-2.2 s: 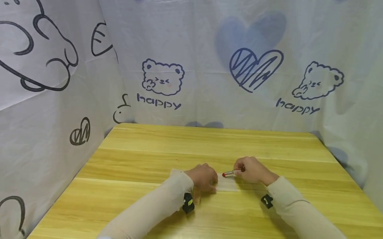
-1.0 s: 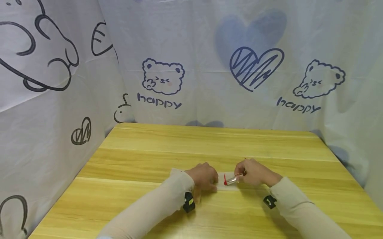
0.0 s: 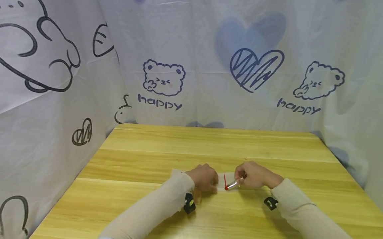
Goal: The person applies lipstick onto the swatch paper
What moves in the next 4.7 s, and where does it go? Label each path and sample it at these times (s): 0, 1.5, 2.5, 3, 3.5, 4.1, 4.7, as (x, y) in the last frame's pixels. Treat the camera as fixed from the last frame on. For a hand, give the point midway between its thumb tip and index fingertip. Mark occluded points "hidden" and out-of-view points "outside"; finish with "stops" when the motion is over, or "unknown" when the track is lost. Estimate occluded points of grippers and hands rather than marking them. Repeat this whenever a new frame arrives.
red lipstick in silver tube: (236, 183) (224, 166) (211, 169) (209, 167) stops
left hand: (215, 185) (205, 162) (208, 164) (206, 162) stops
right hand: (234, 178) (224, 165) (212, 167) (210, 166) stops

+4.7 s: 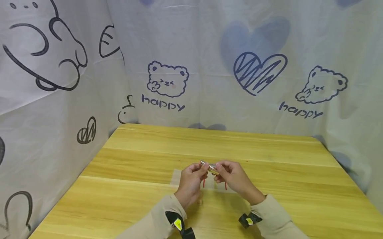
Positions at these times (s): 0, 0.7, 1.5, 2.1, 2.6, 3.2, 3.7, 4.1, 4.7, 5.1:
red lipstick in silver tube: (211, 167) (211, 167) (214, 166) (223, 171) (224, 176) (224, 178) (224, 176) (224, 175) (223, 176) (220, 180)
clear lipstick cap: (200, 198) (200, 198) (200, 198) (200, 198) (200, 198) (199, 198) (199, 197) (198, 192) (201, 186) (201, 184)
left hand: (206, 162) (205, 163) (208, 163) (205, 172) (201, 192) (197, 200) (198, 197) (198, 191) (199, 186) (199, 185)
right hand: (211, 164) (210, 166) (213, 166) (221, 170) (222, 175) (221, 176) (221, 176) (222, 173) (221, 173) (219, 176)

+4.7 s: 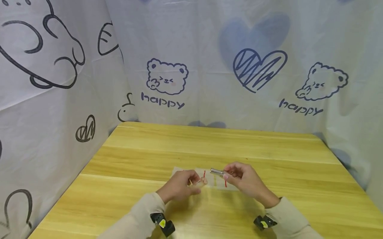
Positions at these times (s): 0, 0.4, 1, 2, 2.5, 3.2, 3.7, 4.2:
red lipstick in silver tube: (223, 173) (220, 177) (216, 180) (214, 179) (215, 181) (226, 172) (238, 169) (245, 174)
clear lipstick cap: (200, 183) (201, 182) (202, 181) (204, 179) (206, 180) (223, 165) (237, 163) (246, 168)
left hand: (199, 184) (199, 182) (202, 180) (205, 179) (206, 179) (193, 168) (180, 174) (177, 180)
right hand: (220, 171) (218, 174) (213, 176) (212, 176) (211, 179) (221, 172) (232, 170) (238, 173)

